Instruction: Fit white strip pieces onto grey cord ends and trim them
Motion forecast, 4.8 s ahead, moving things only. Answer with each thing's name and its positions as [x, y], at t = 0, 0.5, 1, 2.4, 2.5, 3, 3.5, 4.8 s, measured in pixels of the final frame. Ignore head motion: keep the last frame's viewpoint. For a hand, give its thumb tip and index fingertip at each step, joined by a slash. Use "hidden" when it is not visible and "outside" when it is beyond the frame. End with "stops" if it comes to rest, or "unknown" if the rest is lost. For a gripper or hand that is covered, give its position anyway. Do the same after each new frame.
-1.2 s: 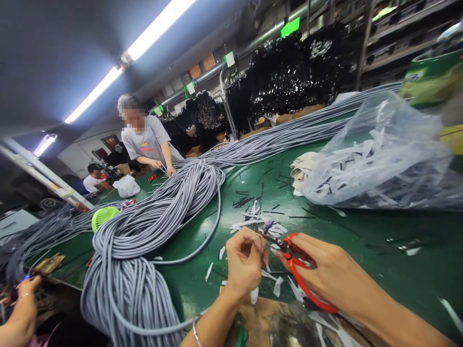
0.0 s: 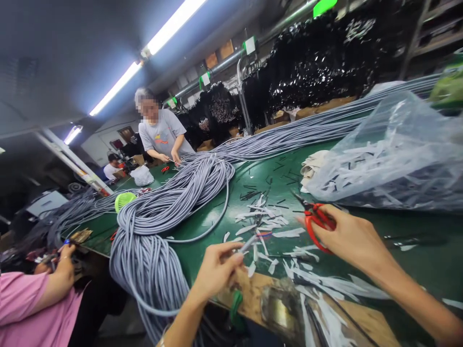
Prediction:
red-handled scissors: [314, 218] [307, 229] [303, 234] [311, 223] stops
grey cord: hidden hidden hidden [211, 249] [254, 258] [292, 228] [289, 233] [268, 227]
short black sleeve: hidden hidden hidden [300, 238] [322, 239] [347, 225] [321, 221] hidden
left hand: [250, 254]/[251, 251] [191, 237]/[192, 226] [183, 219]/[179, 215] [210, 263]/[209, 249] [231, 262]/[232, 248] [278, 230]/[290, 227] [291, 231]/[302, 230] [276, 222]/[283, 223]
right hand: [297, 212]/[315, 223] [303, 222]/[308, 227] [298, 224]/[299, 231] [282, 248]/[271, 241] [291, 244]/[275, 235] [309, 216]/[299, 222] [292, 216]/[294, 226] [298, 224]/[290, 229]

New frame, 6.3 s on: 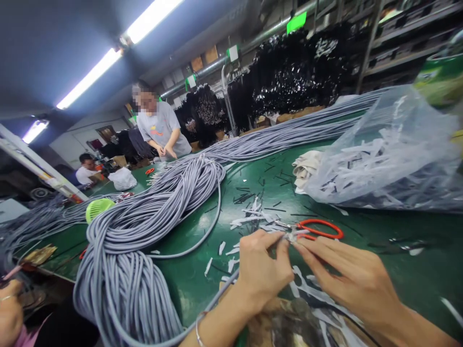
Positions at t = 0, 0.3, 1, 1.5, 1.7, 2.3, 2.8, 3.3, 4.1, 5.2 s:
grey cord: [276, 241] [259, 233] [271, 236] [273, 230] [277, 231] [280, 233] [257, 221] [266, 233] [276, 234] [278, 236]
left hand: [279, 240]/[291, 243] [267, 233]/[276, 245] [277, 231]/[285, 235] [286, 223]/[282, 246] [290, 225]/[282, 245] [291, 230]/[283, 245] [271, 208]/[265, 227] [271, 229]/[276, 229] [272, 234]/[282, 240] [270, 234]/[281, 240]

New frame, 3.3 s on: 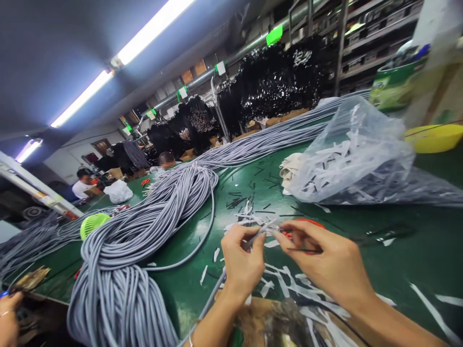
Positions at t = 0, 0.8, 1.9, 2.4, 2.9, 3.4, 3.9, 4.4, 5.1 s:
grey cord: [255, 237] [263, 238] [266, 239] [262, 241] [261, 237] [280, 253] [266, 239] [267, 241] [267, 246]
short black sleeve: hidden hidden [285, 229] [318, 211] hidden hidden hidden hidden hidden
left hand: [259, 233]/[265, 233] [260, 238]/[270, 243] [259, 238]/[269, 243] [263, 240]/[267, 233] [260, 238]/[265, 231] [273, 250]/[282, 251] [257, 243]/[271, 247] stops
right hand: [278, 231]/[279, 232] [278, 233]/[274, 243] [263, 233]/[272, 242] [290, 214]/[292, 217] [282, 234]/[277, 235] [298, 225]/[295, 231] [284, 234]/[280, 237] [289, 240]/[278, 239] [280, 230]/[271, 223]

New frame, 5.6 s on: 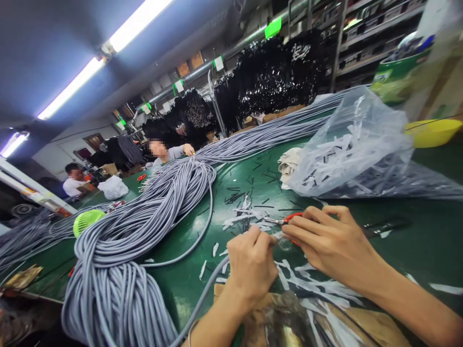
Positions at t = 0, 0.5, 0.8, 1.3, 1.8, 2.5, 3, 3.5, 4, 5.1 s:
grey cord: [275, 237] [277, 237] [269, 236] [268, 233] [268, 235] [260, 233] [267, 237] [269, 232] [274, 243] [270, 231]
left hand: [262, 237]/[273, 247] [266, 237]/[278, 245] [263, 233]/[272, 230] [261, 232]/[271, 231] [261, 235]/[272, 235] [262, 231]/[270, 224] [268, 237]/[272, 226] [281, 232]/[279, 227] [309, 246]/[286, 256] [266, 229]/[277, 231]
right hand: [291, 222]/[285, 236] [297, 225]/[291, 239] [292, 222]/[288, 232] [287, 226]/[286, 236] [280, 234]/[282, 250] [284, 230]/[286, 235] [269, 230]/[273, 238] [273, 233]/[273, 239] [274, 234]/[268, 237] [284, 239]/[274, 250]

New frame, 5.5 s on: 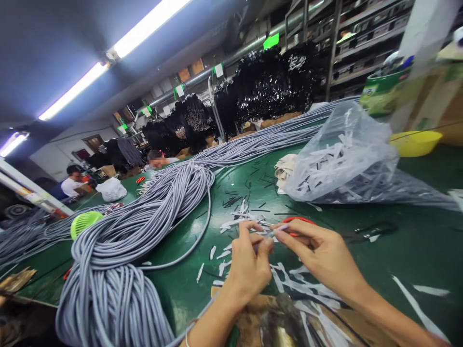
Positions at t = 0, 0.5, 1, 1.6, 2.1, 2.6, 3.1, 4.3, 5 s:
grey cord: [265, 234] [267, 237] [261, 233] [278, 246] [283, 250] [254, 233] [260, 234] [269, 236] [246, 228]
left hand: [271, 236]/[264, 233] [273, 231]/[260, 236] [267, 231]/[262, 218] [287, 242]/[290, 264] [276, 250]/[285, 258] [259, 229]/[273, 233] [267, 228]/[280, 244] [265, 239]/[274, 231] [249, 229]/[256, 224]
right hand: [275, 229]/[277, 237] [276, 224]/[277, 229] [272, 239]/[268, 252] [277, 229]/[279, 243] [278, 230]/[300, 255] [278, 225]/[275, 240] [282, 224]/[276, 232] [273, 237]/[281, 257] [306, 229]/[296, 234]

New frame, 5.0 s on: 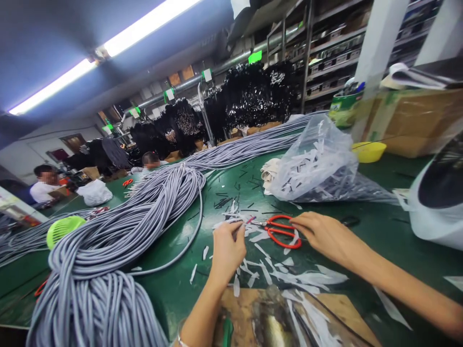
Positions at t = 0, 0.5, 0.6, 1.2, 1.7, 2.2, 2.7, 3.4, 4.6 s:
red-handled scissors: [279, 229] [273, 218] [271, 233] [271, 235] [273, 221] [272, 231] [277, 230] [273, 248] [304, 230]
grey cord: [237, 227] [229, 222] [229, 222] [237, 226] [249, 229] [246, 227] [245, 237] [240, 234] hidden
left hand: [240, 228]/[247, 224] [239, 214]/[245, 225] [241, 212]/[245, 226] [247, 228]/[251, 233] [255, 232]/[252, 229] [257, 218]/[257, 223] [252, 220]/[246, 227] [243, 235]/[249, 249] unknown
right hand: [290, 226]/[282, 231] [268, 218]/[267, 220] [263, 222]/[264, 222] [269, 226]/[268, 231] [253, 224]/[267, 225] [248, 233]/[262, 231] [252, 227]/[268, 230] [259, 234]/[274, 248] [273, 244]/[280, 253]

